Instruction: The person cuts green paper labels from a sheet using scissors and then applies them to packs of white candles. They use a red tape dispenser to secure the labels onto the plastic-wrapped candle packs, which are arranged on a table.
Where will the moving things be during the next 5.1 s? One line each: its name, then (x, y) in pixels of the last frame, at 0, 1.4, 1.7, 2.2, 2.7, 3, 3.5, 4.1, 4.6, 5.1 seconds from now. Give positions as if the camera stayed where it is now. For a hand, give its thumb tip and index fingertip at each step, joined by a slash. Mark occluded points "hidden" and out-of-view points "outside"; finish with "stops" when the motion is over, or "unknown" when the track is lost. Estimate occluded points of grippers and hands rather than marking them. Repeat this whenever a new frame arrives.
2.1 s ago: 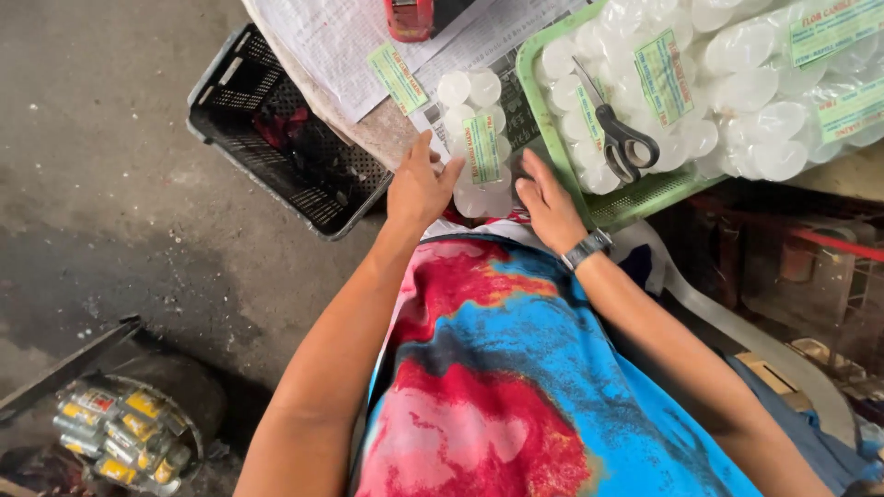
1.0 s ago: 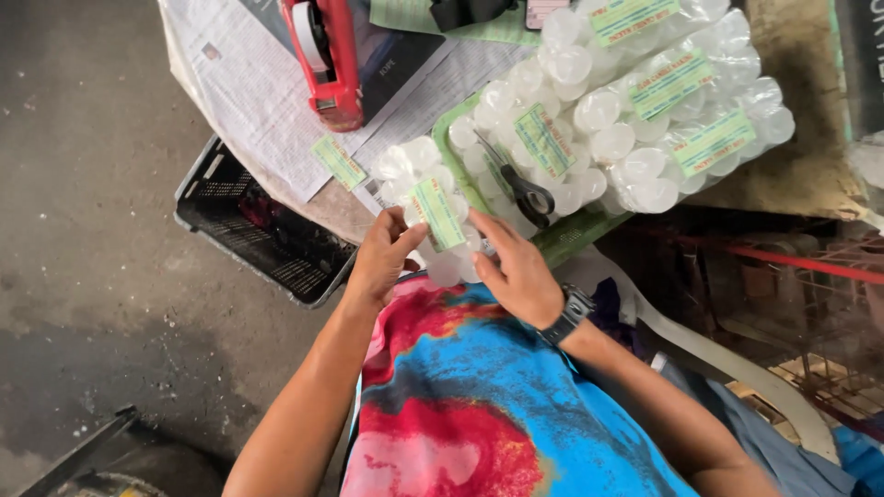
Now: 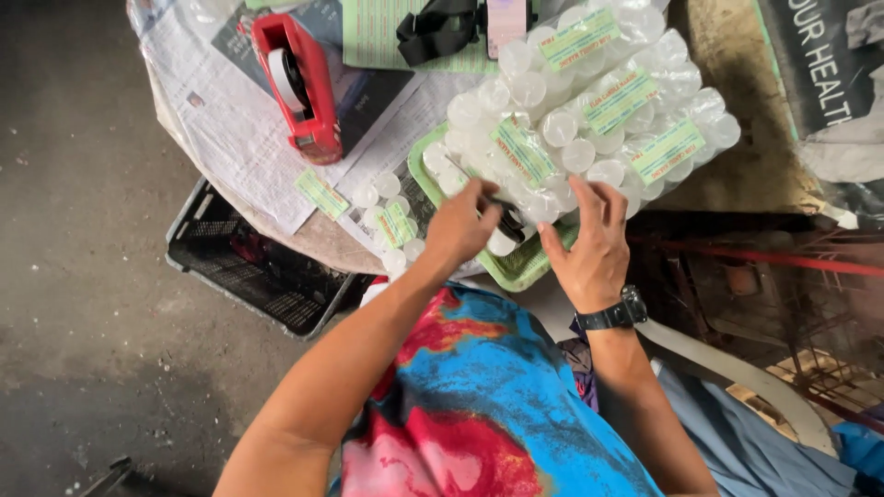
left hand: (501, 209)/(495, 191) (466, 88)/(456, 80) (459, 100)/(453, 89) (452, 61)/(450, 61) (476, 76)/(470, 47) (462, 111)/(458, 84) (465, 127)/(460, 91) (367, 231)/(352, 222) (311, 202)/(301, 198) (290, 191)/(279, 194)
right hand: (545, 223)/(574, 179) (542, 224)/(560, 223) (513, 227)/(529, 232) (493, 234)/(507, 234) (499, 245)/(513, 245) (501, 252)/(517, 249) (533, 231)/(574, 212) (407, 238)/(419, 214) (407, 236)/(414, 215) (418, 242)/(415, 226)

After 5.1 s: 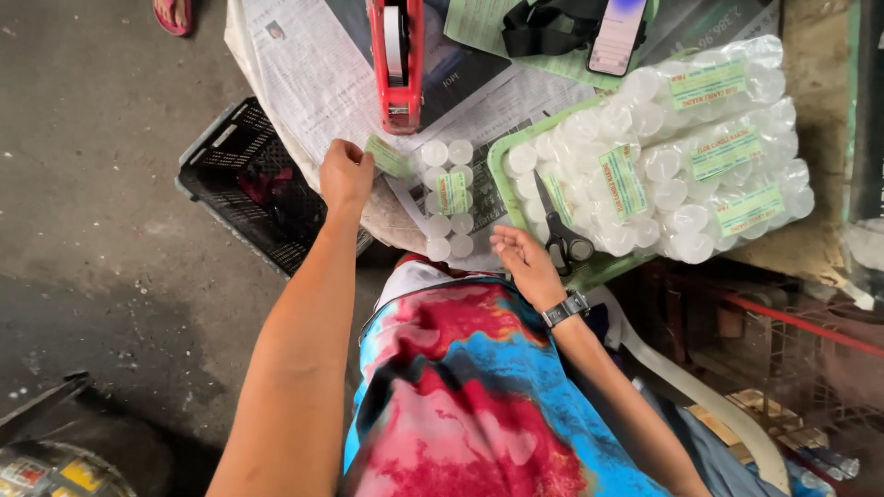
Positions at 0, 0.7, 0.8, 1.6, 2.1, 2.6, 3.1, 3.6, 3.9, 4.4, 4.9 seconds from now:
small green paper label: (388, 156) (455, 207) (455, 209) (443, 196) (451, 193) stops
smartphone in a black strap mount: (617, 30) (617, 30) (617, 30) (617, 30) (617, 30) (617, 30) (617, 30) (625, 13) (613, 30) (602, 35) outside
left hand: (369, 157)/(357, 158) (442, 202)/(438, 198) (446, 218)/(439, 217) (433, 195)/(426, 192) (440, 190)/(434, 186) (448, 169)/(443, 169) (558, 72)/(551, 62) (606, 25)/(579, 11) outside/(581, 15) outside/(567, 20) outside
right hand: (498, 243)/(494, 225) (464, 228)/(464, 230) (464, 235)/(465, 236) (471, 235)/(474, 211) (478, 237)/(482, 212) (530, 279)/(521, 282) (813, 106)/(778, 104) outside/(669, 11) (649, 17)/(644, 21) (631, 24)/(630, 18) outside

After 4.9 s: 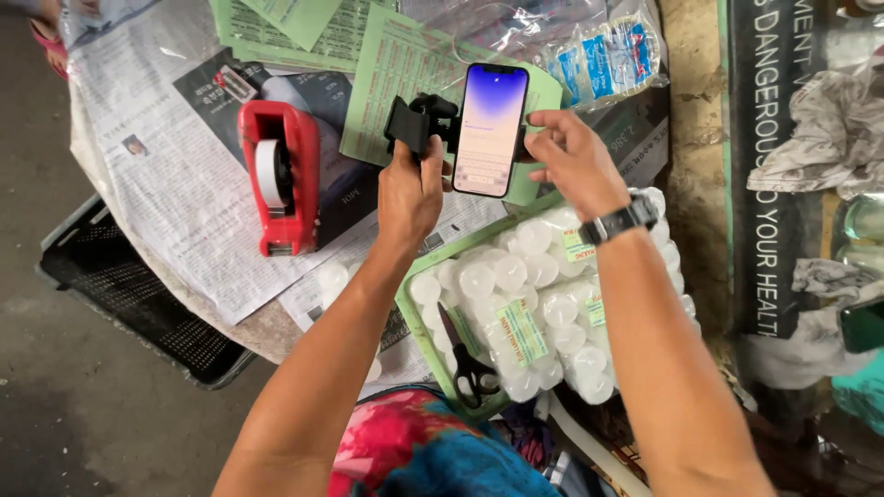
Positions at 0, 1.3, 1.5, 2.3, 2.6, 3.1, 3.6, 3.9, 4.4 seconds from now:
smartphone in a black strap mount: (489, 130) (490, 315) (483, 318) (485, 328) (527, 310) (525, 299) (527, 303) (484, 303) (491, 155)
left hand: (433, 139)/(433, 149) (369, 305)/(392, 284) (377, 313)/(392, 299) (366, 370)/(372, 323) (315, 368)/(317, 321) outside (370, 403)/(345, 315) (397, 326)/(409, 263) (463, 130)/(459, 117)
right hand: (526, 137)/(532, 123) (463, 388)/(508, 339) (468, 396)/(487, 349) (494, 378)/(502, 344) (523, 371)/(528, 347) (529, 362)/(536, 340) (524, 361)/(535, 333) (482, 344)/(497, 306) (607, 376)/(609, 321)

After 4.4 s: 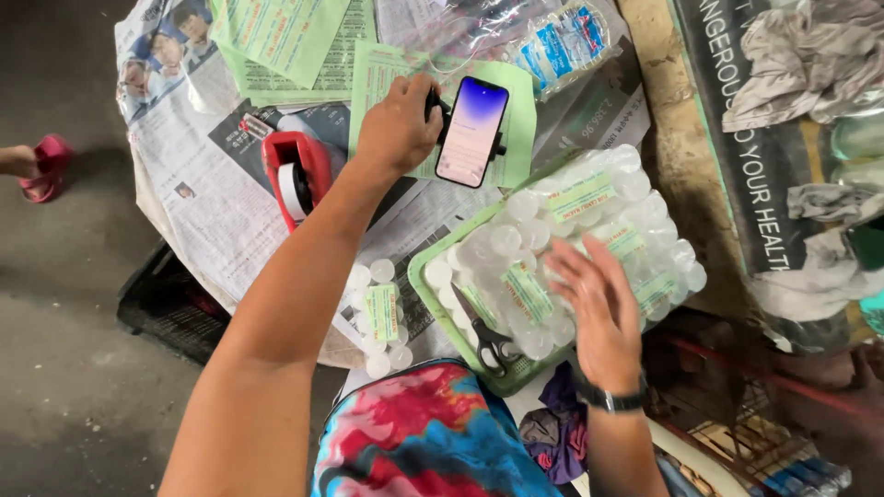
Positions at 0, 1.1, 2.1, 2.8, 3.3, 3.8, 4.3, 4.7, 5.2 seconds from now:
small green paper label: (383, 312) (383, 312) (366, 308) (354, 311) stops
smartphone in a black strap mount: (471, 131) (493, 118) hidden hidden hidden hidden hidden hidden hidden
left hand: (437, 108)/(433, 99) (478, 120)/(459, 89) (336, 320)/(323, 316) (348, 336)/(342, 312) (349, 354)/(350, 322) (347, 357)/(351, 321) (348, 362)/(350, 325) (348, 363)/(350, 325) (347, 370)/(349, 331)
right hand: (586, 283)/(585, 241) (643, 341)/(622, 305) (373, 331)/(384, 311) (369, 332)/(358, 303) (369, 336)/(362, 298) (365, 330)/(366, 296) stops

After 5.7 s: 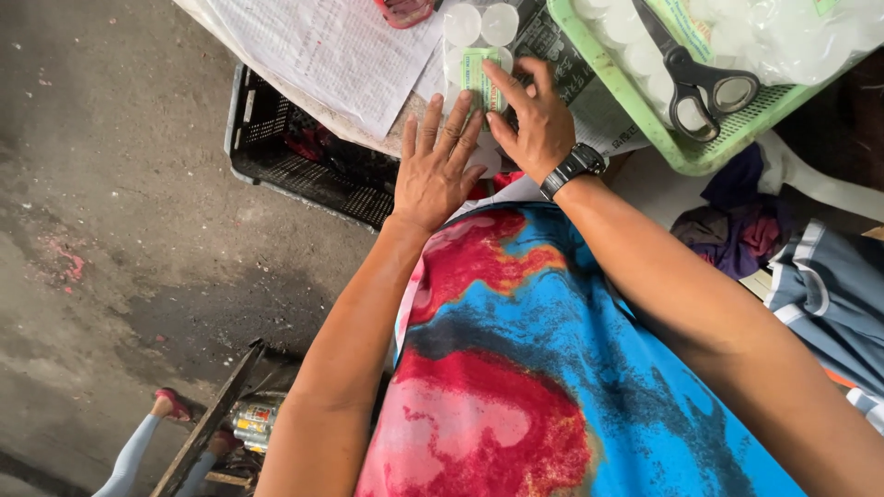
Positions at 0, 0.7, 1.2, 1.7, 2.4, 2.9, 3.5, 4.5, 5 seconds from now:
left hand: (481, 172)/(482, 114) (369, 1)/outside outside outside outside/(399, 8) (402, 31)/(397, 38) (484, 51)/(481, 61) (483, 56)/(485, 56) (486, 53)/(474, 59)

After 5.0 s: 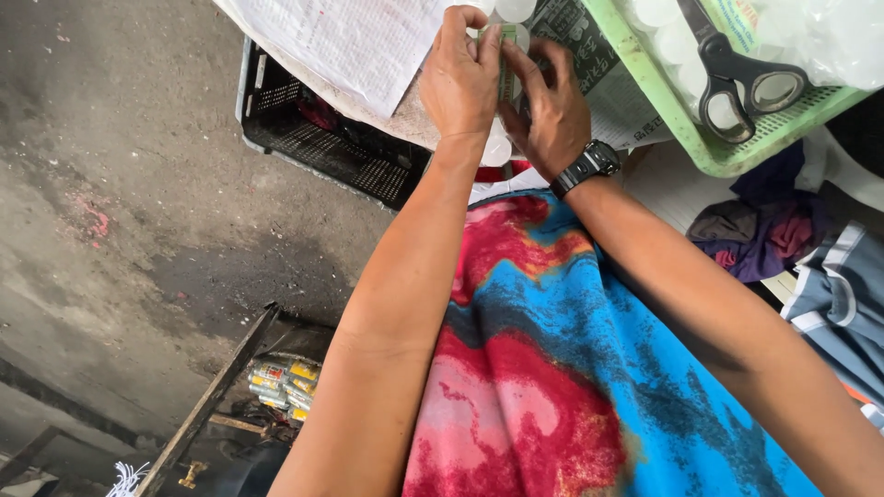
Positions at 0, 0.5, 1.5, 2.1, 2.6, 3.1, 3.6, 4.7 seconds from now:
small green paper label: (507, 66) (501, 66) (489, 70) (485, 70) (493, 72) (488, 76) (478, 105) (478, 105)
left hand: (495, 28)/(482, 33) (493, 46)/(488, 33) (449, 42)/outside (402, 13)/outside outside outside outside (397, 6)/(397, 13)
right hand: (497, 92)/(510, 43) (499, 94)/(514, 39) (497, 91)/(499, 41) (492, 79)/(496, 15) (509, 126)/(499, 64) (518, 131)/(493, 76) (457, 66)/outside (479, 59)/(453, 14)

